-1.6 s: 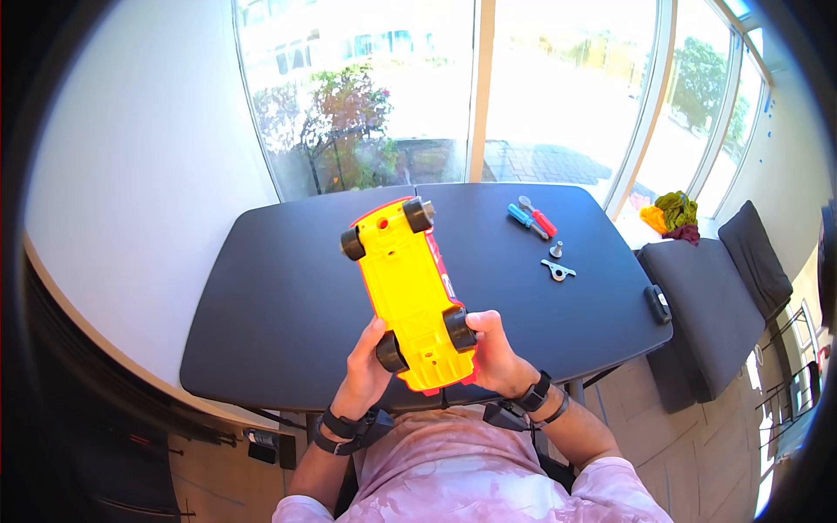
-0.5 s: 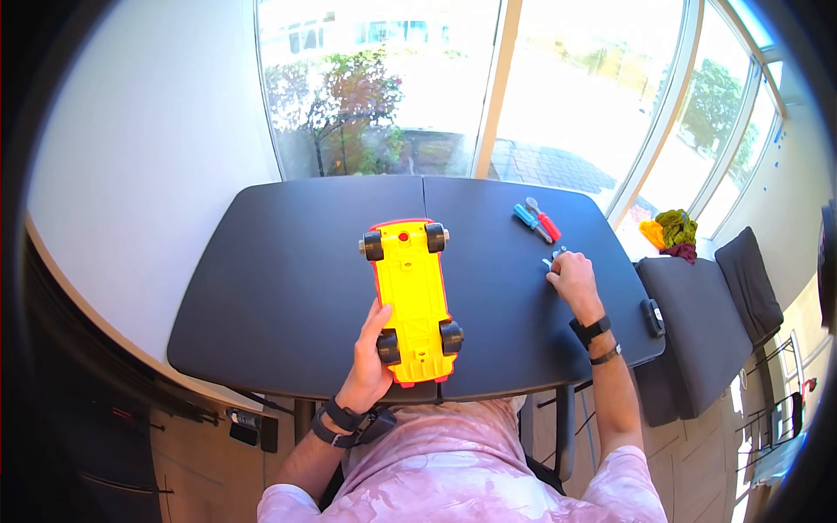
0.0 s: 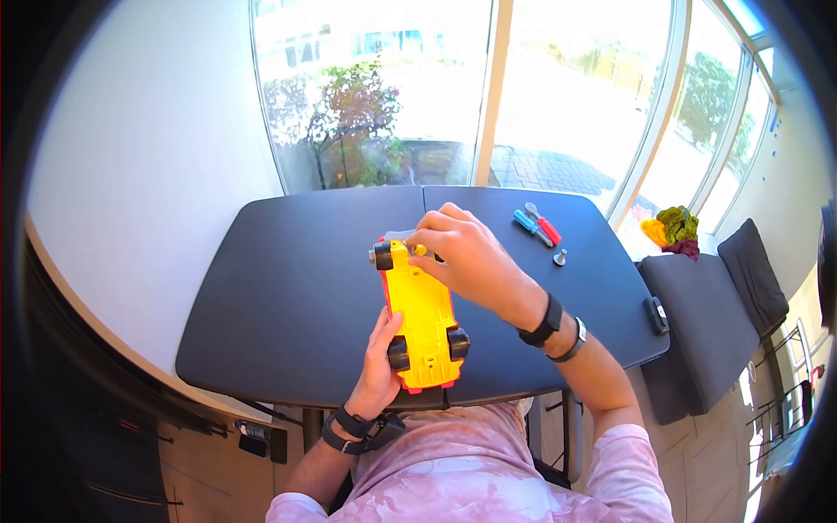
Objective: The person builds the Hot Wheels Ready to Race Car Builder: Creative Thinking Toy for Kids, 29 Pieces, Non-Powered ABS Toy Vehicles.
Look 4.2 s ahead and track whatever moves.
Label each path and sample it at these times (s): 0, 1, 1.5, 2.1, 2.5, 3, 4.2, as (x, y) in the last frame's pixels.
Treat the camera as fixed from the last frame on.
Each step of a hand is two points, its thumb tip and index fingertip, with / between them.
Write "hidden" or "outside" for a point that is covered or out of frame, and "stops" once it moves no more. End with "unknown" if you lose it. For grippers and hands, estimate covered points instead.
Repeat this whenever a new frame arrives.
gray plastic screw: (560, 258) hidden hidden (488, 198) (414, 245) stops
right hand: (416, 260)/(413, 243) (451, 221)/(443, 201) (562, 253)/(556, 249) (490, 211)/(488, 203) (423, 249)/(416, 238) stops

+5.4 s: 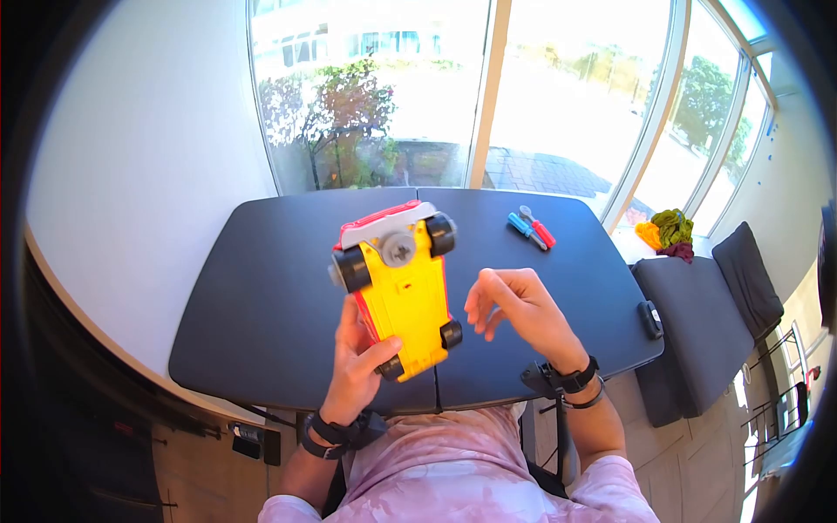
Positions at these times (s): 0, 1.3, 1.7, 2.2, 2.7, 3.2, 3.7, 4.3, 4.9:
red and yellow toy car: (399, 290) (429, 284) (413, 282) (388, 297) (437, 284) (446, 277) (432, 270) (438, 267) (454, 304)
left hand: (401, 340)/(383, 287) (398, 308)/(400, 285) (400, 315)/(396, 278) (346, 294)/(403, 304) (358, 305)/(393, 274) (394, 324)/(407, 275) (427, 348)/(393, 268) (428, 346)/(399, 268) (405, 332)/(406, 279)
right hand: (481, 277)/(467, 307) (441, 335)/(444, 285) (441, 359)/(438, 284) (449, 357)/(422, 311) (453, 323)/(441, 297) (475, 301)/(453, 283) (500, 294)/(456, 277) (453, 324)/(458, 274) (450, 329)/(477, 278)

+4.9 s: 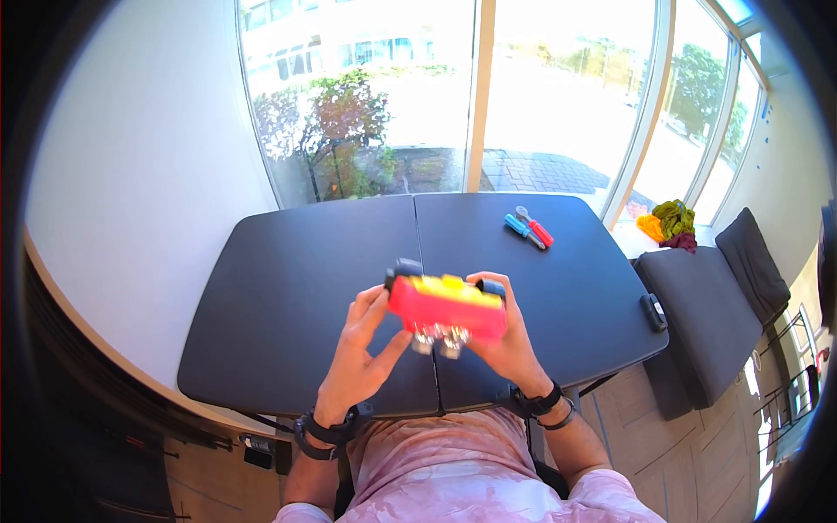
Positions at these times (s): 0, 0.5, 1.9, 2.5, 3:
red and yellow toy car: (447, 306) (432, 284) stops
left hand: (403, 336)/(401, 284) (420, 335)/(402, 290) (413, 318)/(404, 291) (384, 304)/(386, 292) (385, 364)/(380, 364)
right hand: (446, 331)/(470, 280) (457, 299)/(456, 290) (444, 300)/(444, 293) (462, 291)/(471, 274) (536, 281)/(535, 276)

